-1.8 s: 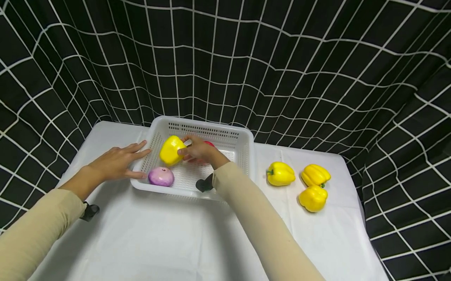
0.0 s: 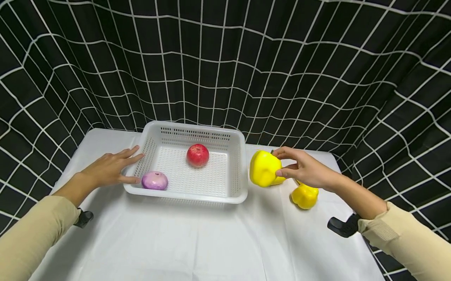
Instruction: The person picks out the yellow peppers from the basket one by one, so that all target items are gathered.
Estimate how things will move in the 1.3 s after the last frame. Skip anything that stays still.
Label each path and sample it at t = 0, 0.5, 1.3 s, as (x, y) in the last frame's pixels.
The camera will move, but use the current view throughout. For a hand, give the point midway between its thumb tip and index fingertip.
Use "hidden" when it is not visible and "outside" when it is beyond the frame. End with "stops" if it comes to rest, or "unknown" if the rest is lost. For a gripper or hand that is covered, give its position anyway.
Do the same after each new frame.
yellow bell pepper: (265, 169) (282, 180) (274, 198)
right hand: (278, 164) (293, 174) (286, 191)

